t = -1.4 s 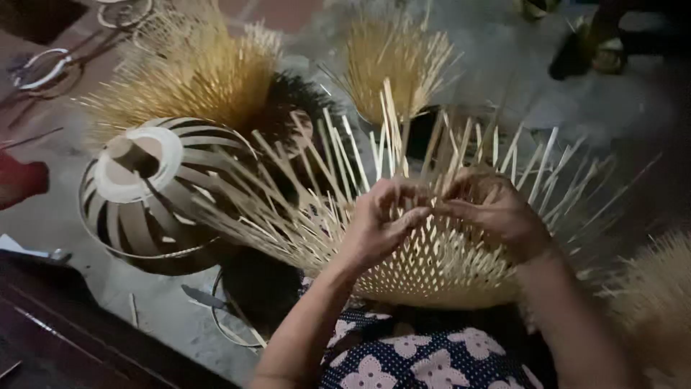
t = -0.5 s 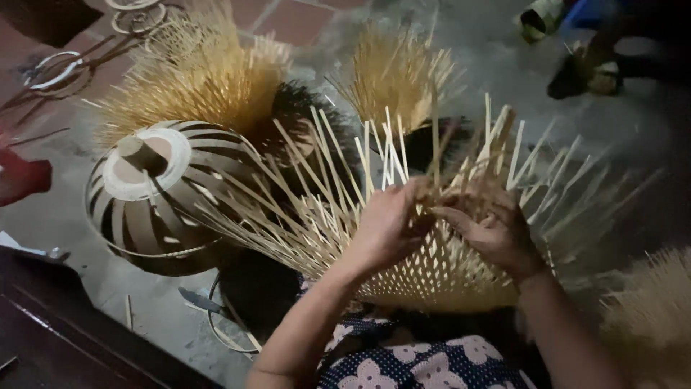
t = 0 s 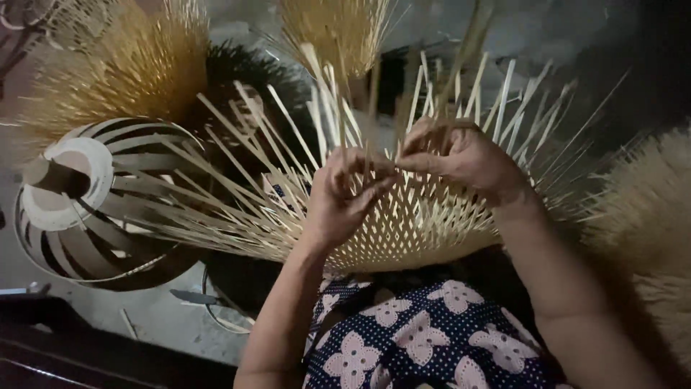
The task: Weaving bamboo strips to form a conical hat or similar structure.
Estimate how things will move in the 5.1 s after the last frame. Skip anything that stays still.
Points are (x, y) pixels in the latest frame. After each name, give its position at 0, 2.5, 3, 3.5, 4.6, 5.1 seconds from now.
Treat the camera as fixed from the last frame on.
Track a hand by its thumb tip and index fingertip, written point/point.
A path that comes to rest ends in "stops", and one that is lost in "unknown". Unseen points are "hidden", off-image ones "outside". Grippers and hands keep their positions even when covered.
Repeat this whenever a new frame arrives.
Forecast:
partly woven pale bamboo basket: (405, 211) (374, 212) (410, 201) (404, 203) (410, 199) (406, 195)
left hand: (388, 183)/(386, 169) (395, 175)/(399, 152) (407, 188)/(401, 157) (400, 175)/(392, 163) (401, 201)/(398, 172) (394, 196)/(397, 188)

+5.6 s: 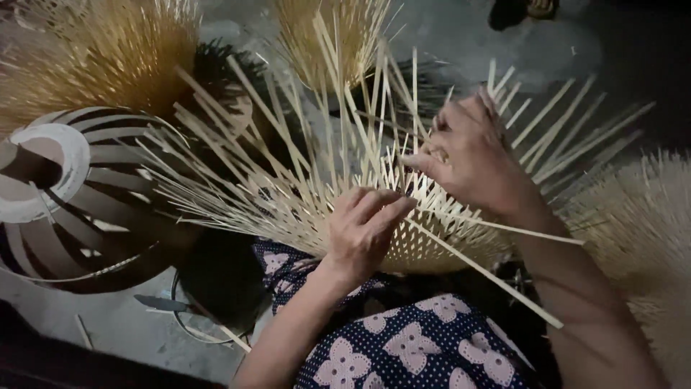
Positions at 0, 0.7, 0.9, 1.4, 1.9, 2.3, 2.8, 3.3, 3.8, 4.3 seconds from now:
partly woven pale bamboo basket: (402, 207) (399, 210) (398, 209) (396, 209) (396, 213) (402, 213) (402, 208) (401, 211) (405, 216) (392, 218)
left hand: (401, 210)/(410, 198) (399, 208)/(404, 190) (392, 211)/(404, 193) (375, 198)/(363, 158) (381, 200)/(365, 181) (391, 192)/(377, 145) (395, 197)/(382, 185) (388, 198)/(386, 195) (398, 204)/(394, 204) (393, 190)/(390, 195)
right hand: (407, 173)/(431, 161) (420, 146)/(423, 146) (414, 156)/(424, 149) (423, 151)/(425, 129) (421, 158)/(429, 135) (423, 155)/(430, 132) (433, 153)/(432, 130) (414, 167)/(427, 146) (413, 164)/(412, 162) (440, 142)/(427, 131)

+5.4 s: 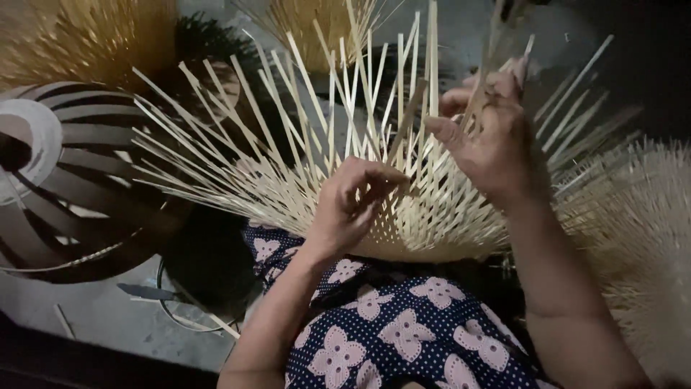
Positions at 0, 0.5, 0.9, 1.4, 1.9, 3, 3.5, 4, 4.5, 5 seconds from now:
left hand: (394, 185)/(403, 176) (393, 184)/(405, 168) (403, 186)/(409, 177) (395, 164)/(392, 161) (393, 181)/(396, 172) (401, 177)/(395, 171) (362, 190)/(368, 173) (378, 160)/(376, 135) (391, 164)/(369, 124) (382, 159)/(375, 158)
right hand: (427, 121)/(448, 112) (455, 126)/(460, 118) (425, 140)/(435, 110) (412, 153)/(421, 148) (422, 125)/(438, 128) (408, 142)/(418, 130) (428, 127)/(437, 131) (426, 131)/(439, 134) (419, 140)/(429, 140) (420, 139)/(431, 136)

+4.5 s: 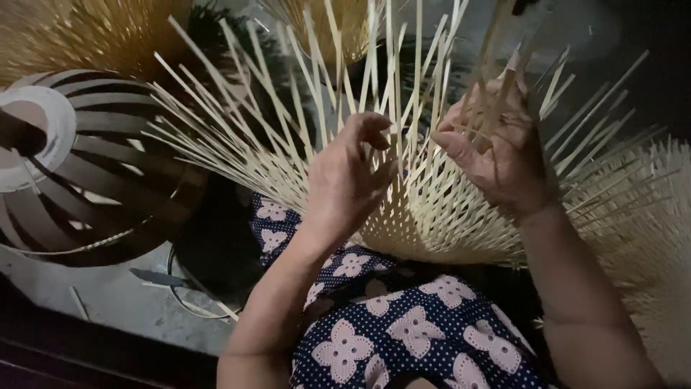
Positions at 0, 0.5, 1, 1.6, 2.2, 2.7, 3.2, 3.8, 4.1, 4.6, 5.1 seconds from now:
partly woven pale bamboo basket: (408, 192) (411, 197) (409, 197) (410, 197) (409, 187) (420, 198) (427, 196) (428, 199) (428, 189) (430, 176) (423, 183)
left hand: (402, 162)/(381, 121) (392, 157)/(386, 156) (414, 177)/(409, 174) (409, 159)/(402, 158) (403, 201)/(395, 182) (408, 182)/(408, 155) (420, 177)/(414, 172) (424, 170)/(420, 165) (426, 174)/(424, 167) (417, 191)/(414, 180) (406, 162)/(409, 128)
right hand: (431, 139)/(441, 138) (432, 137)/(444, 134) (422, 143)/(428, 126) (425, 146)/(433, 139) (442, 119)/(450, 115) (450, 141)/(459, 82) (451, 140)/(452, 125) (440, 159)/(448, 141) (448, 130)/(458, 127) (488, 123)/(490, 130) (486, 116)/(492, 132)

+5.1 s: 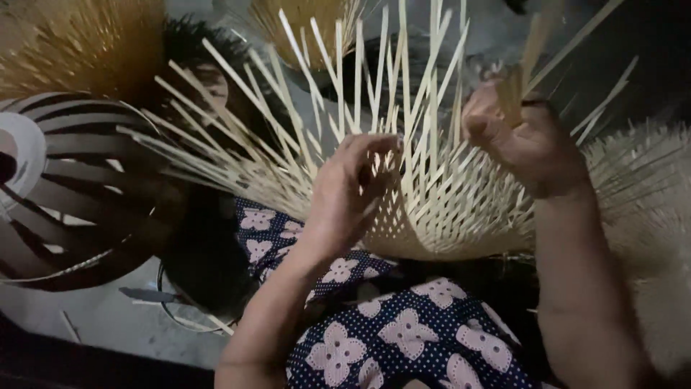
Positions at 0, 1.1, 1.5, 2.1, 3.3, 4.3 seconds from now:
partly woven pale bamboo basket: (412, 194) (418, 202) (421, 197) (445, 194) (416, 203) (418, 196)
left hand: (394, 175)/(394, 141) (408, 166)/(389, 124) (390, 177)/(389, 155) unknown
right hand: (469, 126)/(477, 140) (446, 128)/(452, 139) (425, 141)/(430, 126) (429, 141)/(421, 111) (444, 156)/(452, 154) (449, 148)/(452, 104)

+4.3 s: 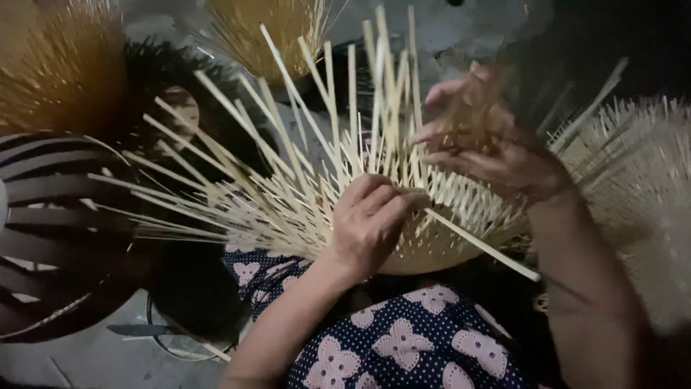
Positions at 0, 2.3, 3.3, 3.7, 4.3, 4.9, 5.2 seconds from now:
partly woven pale bamboo basket: (405, 211) (377, 186) (324, 212) (345, 246) (341, 248) (335, 245) (337, 244)
left hand: (425, 202)/(422, 194) (429, 195)/(416, 165) (306, 182)/(306, 172) (332, 224)/(320, 195) (349, 232)/(343, 222) (345, 223)/(349, 220) (347, 218)/(351, 217)
right hand: (431, 159)/(427, 112) (463, 122)/(460, 125) (384, 105)/(377, 113) (357, 153)/(371, 153) (363, 161)/(351, 121) (349, 194)/(356, 178) (349, 196)/(348, 170)

